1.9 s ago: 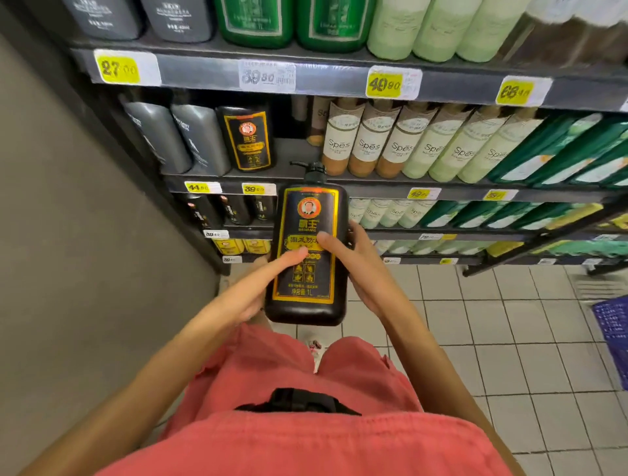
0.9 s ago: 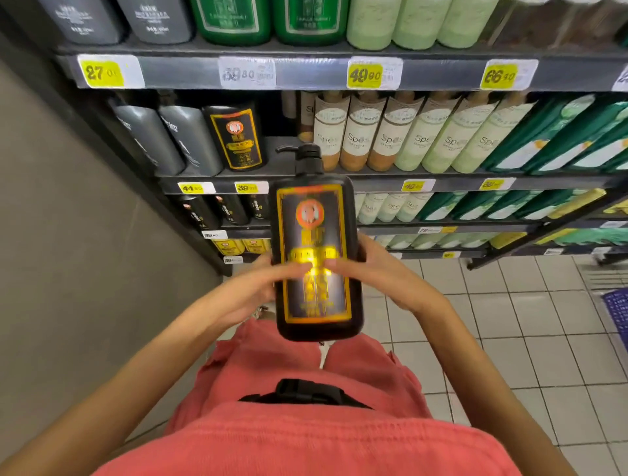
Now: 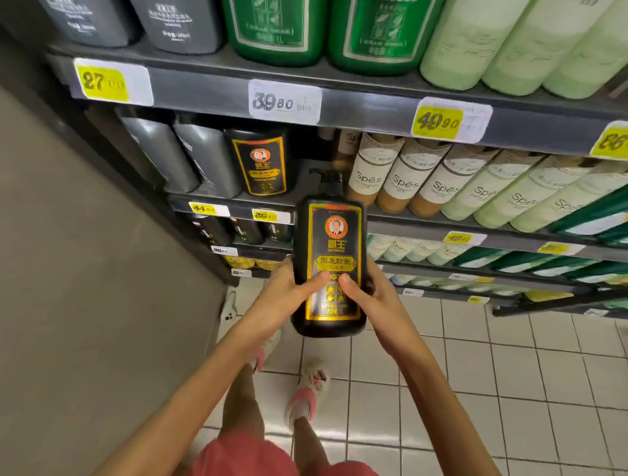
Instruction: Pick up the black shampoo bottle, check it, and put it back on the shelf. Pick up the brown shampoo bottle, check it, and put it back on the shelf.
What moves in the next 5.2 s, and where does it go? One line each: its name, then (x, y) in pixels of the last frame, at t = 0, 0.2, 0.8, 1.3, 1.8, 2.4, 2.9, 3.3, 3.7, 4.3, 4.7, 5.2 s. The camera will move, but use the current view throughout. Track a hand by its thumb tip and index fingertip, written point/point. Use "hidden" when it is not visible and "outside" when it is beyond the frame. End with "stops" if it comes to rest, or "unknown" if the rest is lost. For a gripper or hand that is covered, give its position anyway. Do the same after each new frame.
black pump shampoo bottle with gold label: (332, 263) (330, 219) (327, 178) (325, 179) (323, 175) (321, 167) stops
brown Spes shampoo bottle: (371, 169) (371, 169) (371, 169) (371, 169) (371, 169) (371, 169) (371, 169) (365, 170) (369, 182) (375, 275) (390, 304) (383, 313)
left hand: (330, 276)/(323, 257) (322, 239)/(310, 213) (320, 199)/(299, 166) (312, 193)/(292, 165) (311, 192)/(294, 181) (311, 185)/(295, 175) (315, 214)/(319, 198) (293, 219)/(299, 200) (305, 239)/(314, 219) (372, 347)/(330, 274) (396, 380)/(387, 333) (396, 393)/(374, 334)
right hand: (339, 280)/(340, 250) (332, 239)/(343, 211) (330, 191)/(357, 163) (331, 191)/(357, 168) (324, 193)/(348, 182) (323, 183)/(346, 178) (369, 158)/(400, 134) (369, 154)/(383, 152) (356, 195)/(386, 165) (381, 238)/(392, 238) (421, 268)/(369, 244) (367, 276)/(382, 263)

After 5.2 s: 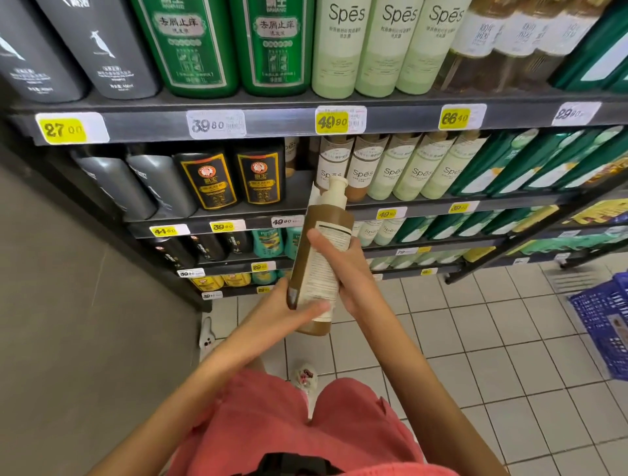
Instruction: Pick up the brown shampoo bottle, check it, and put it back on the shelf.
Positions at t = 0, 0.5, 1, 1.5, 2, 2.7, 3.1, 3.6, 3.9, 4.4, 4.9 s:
brown Spes shampoo bottle: (322, 263) (316, 256) (322, 253) (325, 260) (327, 296) (310, 221) (307, 182) (303, 174) stops
left hand: (335, 308)/(319, 281) (301, 275)/(344, 283) (323, 266)/(332, 255) (315, 291)/(318, 249) (327, 272)/(322, 294) (287, 225)/(303, 226) (255, 242)/(263, 238) (239, 257)/(251, 250) (238, 274)/(250, 268) (238, 283)/(249, 278) (247, 284)/(260, 276)
right hand: (302, 237)/(319, 233) (339, 233)/(307, 234) (325, 244)/(319, 241) (318, 290)/(326, 250) (321, 261)/(322, 286) (292, 228)/(317, 216) (290, 193)/(319, 180) (285, 187)/(317, 175) (283, 183)/(318, 172) (292, 193)/(315, 186) (295, 195)/(314, 190)

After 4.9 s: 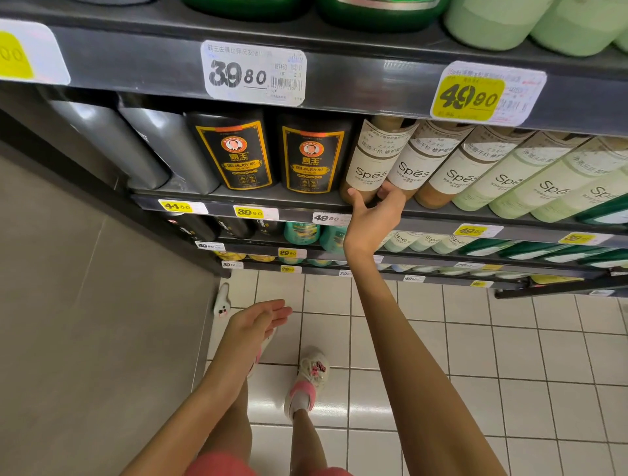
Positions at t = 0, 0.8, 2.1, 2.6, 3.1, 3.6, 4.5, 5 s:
brown Spes shampoo bottle: (420, 160) (419, 165) (505, 324) (490, 382) (499, 363) (589, 328) (522, 313) (509, 371)
left hand: (268, 312)/(287, 302) (290, 316)/(310, 308) (510, 431)/(453, 327) outside/(476, 431) (533, 457)/(497, 366) (606, 380)/(560, 316) (496, 365)/(494, 300) (546, 349)/(494, 338)
right hand: (353, 190)/(380, 186) (427, 142)/(470, 127) (560, 249)/(521, 254) (583, 345)/(463, 282) (588, 290)/(470, 261) (584, 307)/(608, 270) (520, 370)/(537, 292) (506, 296)/(505, 337)

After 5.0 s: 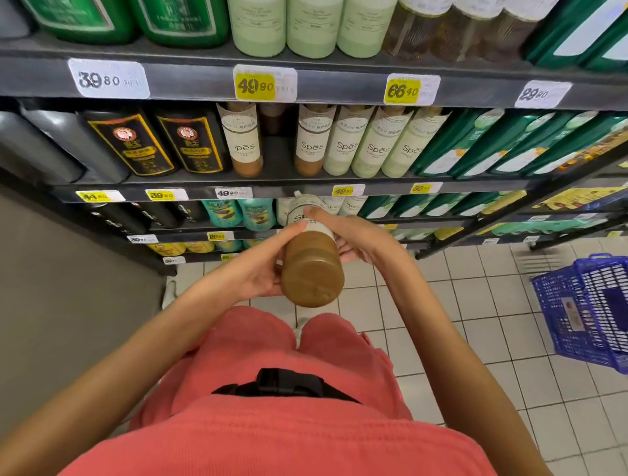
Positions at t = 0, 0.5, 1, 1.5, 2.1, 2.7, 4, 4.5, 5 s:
brown Spes shampoo bottle: (311, 253) (300, 233) (290, 201) (289, 151) (279, 146) (278, 140) stops
brown Spes shampoo bottle: (313, 139) (313, 139) (313, 139) (313, 139) (313, 139) (313, 139) (313, 139) (310, 138) (325, 167)
left hand: (307, 225)/(314, 241) (276, 229)/(296, 231) (270, 211)/(279, 200) (247, 213)/(252, 209) (226, 253)/(234, 240) (223, 254)/(232, 240) (241, 256)/(252, 243) (249, 263)/(260, 253) (282, 254)/(278, 241)
right hand: (301, 207)/(314, 237) (287, 238)/(285, 224) (277, 214)/(291, 195) (270, 159)/(306, 143) (259, 155)/(299, 144) (264, 155)/(294, 147) (301, 127)/(335, 109) (304, 132)/(318, 126) (315, 169)/(340, 142)

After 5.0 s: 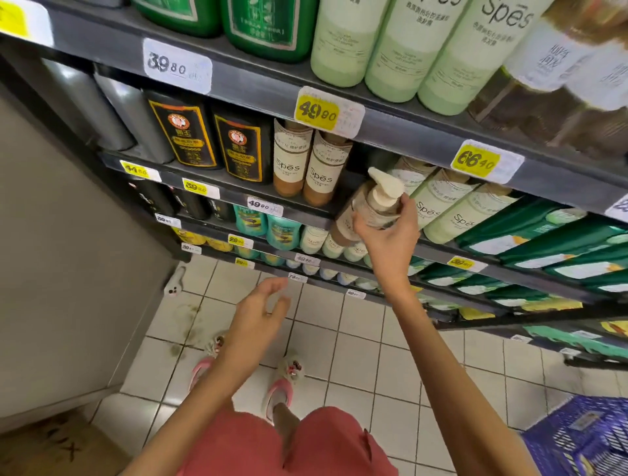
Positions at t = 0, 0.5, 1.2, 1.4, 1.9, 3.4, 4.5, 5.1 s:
brown Spes shampoo bottle: (365, 212) (380, 272) (388, 294) (403, 307) (394, 300) (375, 334) (364, 195) (360, 185)
left hand: (287, 292)/(288, 275) (366, 331)/(348, 284) (392, 343)/(373, 299) (395, 348)/(406, 333) (403, 341)/(387, 299) (374, 298)/(387, 323) (292, 238)/(309, 235) (281, 254)/(295, 254)
right hand: (354, 211)/(389, 192) (397, 246)/(401, 239) (398, 270)/(390, 257) (436, 270)/(382, 255) (402, 264)/(400, 262) (374, 285)/(363, 309) (341, 201)/(376, 192) (336, 194)/(378, 189)

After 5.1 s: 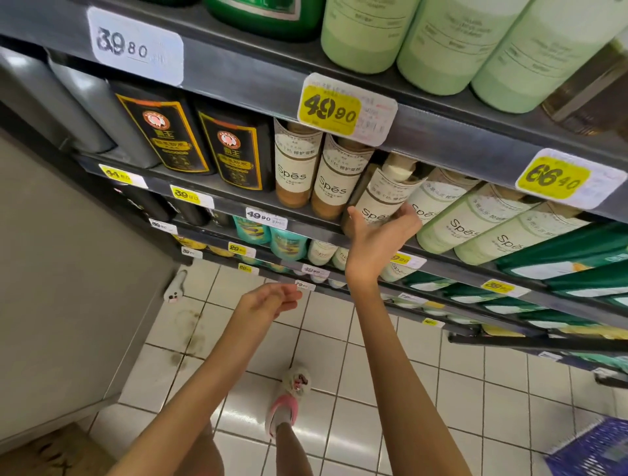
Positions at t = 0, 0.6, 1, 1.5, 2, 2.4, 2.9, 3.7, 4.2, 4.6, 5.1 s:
pale green Spes shampoo bottle: (433, 199) (433, 199) (433, 199) (433, 199) (420, 205) (428, 208) (429, 218) (422, 248) (412, 282) (408, 307) (406, 310)
left hand: (281, 286)/(299, 285) (278, 297)/(296, 293) (281, 304)/(298, 300) (289, 311)/(305, 306) (282, 307)/(300, 305) (283, 312)/(302, 310) (284, 320)/(304, 314) (323, 311)/(338, 302) (408, 361)/(361, 274) (431, 394)/(410, 323) (431, 393)/(395, 328)
right hand: (350, 208)/(402, 203) (359, 204)/(391, 207) (359, 200)/(391, 205) (418, 202)/(452, 197) (428, 175)/(452, 164) (420, 208)/(460, 192) (412, 225)/(464, 204) (428, 231)/(468, 211) (444, 235)/(457, 236) (480, 263)/(410, 240) (421, 262)/(403, 261)

